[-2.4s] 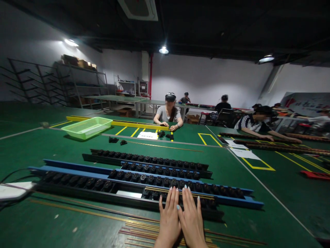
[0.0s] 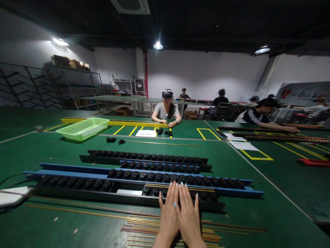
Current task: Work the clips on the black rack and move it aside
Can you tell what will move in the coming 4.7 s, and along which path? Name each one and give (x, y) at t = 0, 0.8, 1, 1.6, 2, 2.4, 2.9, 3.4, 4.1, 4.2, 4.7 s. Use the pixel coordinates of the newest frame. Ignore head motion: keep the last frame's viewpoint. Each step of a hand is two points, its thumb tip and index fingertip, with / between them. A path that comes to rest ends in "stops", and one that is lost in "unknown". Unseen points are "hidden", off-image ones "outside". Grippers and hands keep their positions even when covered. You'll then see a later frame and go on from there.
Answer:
left hand: (175, 203)/(179, 186) (170, 200)/(170, 184) (170, 200)/(170, 184) (162, 194)/(161, 181) (157, 192)/(154, 179) (158, 192)/(155, 179) (163, 194)/(161, 181) (167, 198)/(170, 183) (173, 201)/(176, 185) (174, 201)/(178, 186) (176, 202)/(180, 187)

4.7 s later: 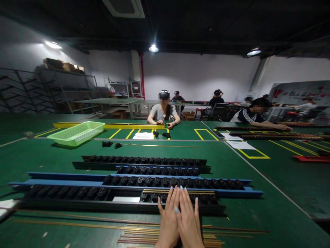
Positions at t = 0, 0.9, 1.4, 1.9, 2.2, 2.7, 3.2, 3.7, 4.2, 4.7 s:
right hand: (175, 208)/(177, 191) (178, 208)/(182, 190) (186, 205)/(190, 188) (188, 205)/(192, 188) (191, 203)/(195, 188) (195, 203)/(199, 188) (199, 202)/(204, 188) (202, 202)/(206, 188) (202, 202)/(208, 188) (196, 203)/(202, 188)

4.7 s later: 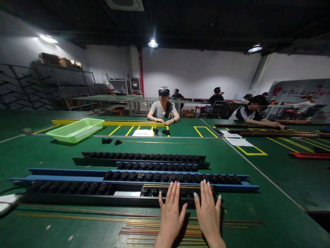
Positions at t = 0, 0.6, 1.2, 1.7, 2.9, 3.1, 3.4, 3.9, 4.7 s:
left hand: (180, 202)/(180, 186) (179, 202)/(180, 185) (178, 202)/(180, 186) (177, 203)/(180, 186) (175, 204)/(177, 186) (172, 204)/(175, 186) (172, 203)/(173, 185) (166, 199)/(164, 184) (158, 195)/(153, 182)
right hand: (195, 197)/(201, 182) (191, 198)/(196, 183) (185, 201)/(189, 184) (182, 201)/(186, 184) (175, 203)/(178, 186) stops

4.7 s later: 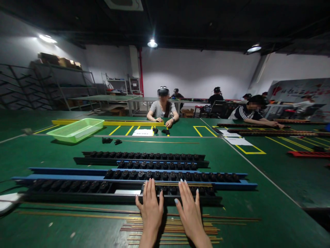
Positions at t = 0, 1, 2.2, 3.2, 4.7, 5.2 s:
left hand: (158, 193)/(154, 180) (157, 192)/(154, 180) (169, 197)/(167, 182) (176, 203)/(179, 186) (179, 201)/(181, 185) (179, 201)/(181, 185)

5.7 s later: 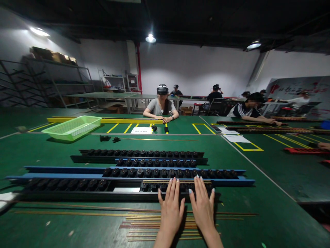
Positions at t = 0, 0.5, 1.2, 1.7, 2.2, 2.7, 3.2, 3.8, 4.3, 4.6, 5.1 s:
left hand: (179, 197)/(179, 182) (178, 197)/(179, 182) (178, 198)/(179, 182) (179, 198)/(179, 182) (178, 197)/(179, 182) (177, 198)/(179, 182) (177, 198)/(179, 182) (177, 198)/(180, 182) (172, 195)/(172, 179) (171, 194)/(170, 179) (165, 191)/(163, 178)
right hand: (190, 192)/(195, 178) (196, 190)/(201, 178) (197, 191)/(204, 177) (192, 191)/(199, 177) (187, 192)/(193, 177) (182, 194)/(189, 178) (180, 195)/(186, 178) (176, 198)/(180, 180) stops

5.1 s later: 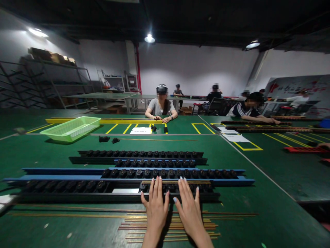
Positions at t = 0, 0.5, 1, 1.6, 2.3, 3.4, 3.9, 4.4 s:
left hand: (164, 192)/(162, 178) (157, 188)/(153, 176) (151, 188)/(147, 175) (156, 190)/(154, 176) (164, 192)/(163, 178) (173, 196)/(175, 181) (176, 200)/(179, 183) (180, 199)/(183, 183)

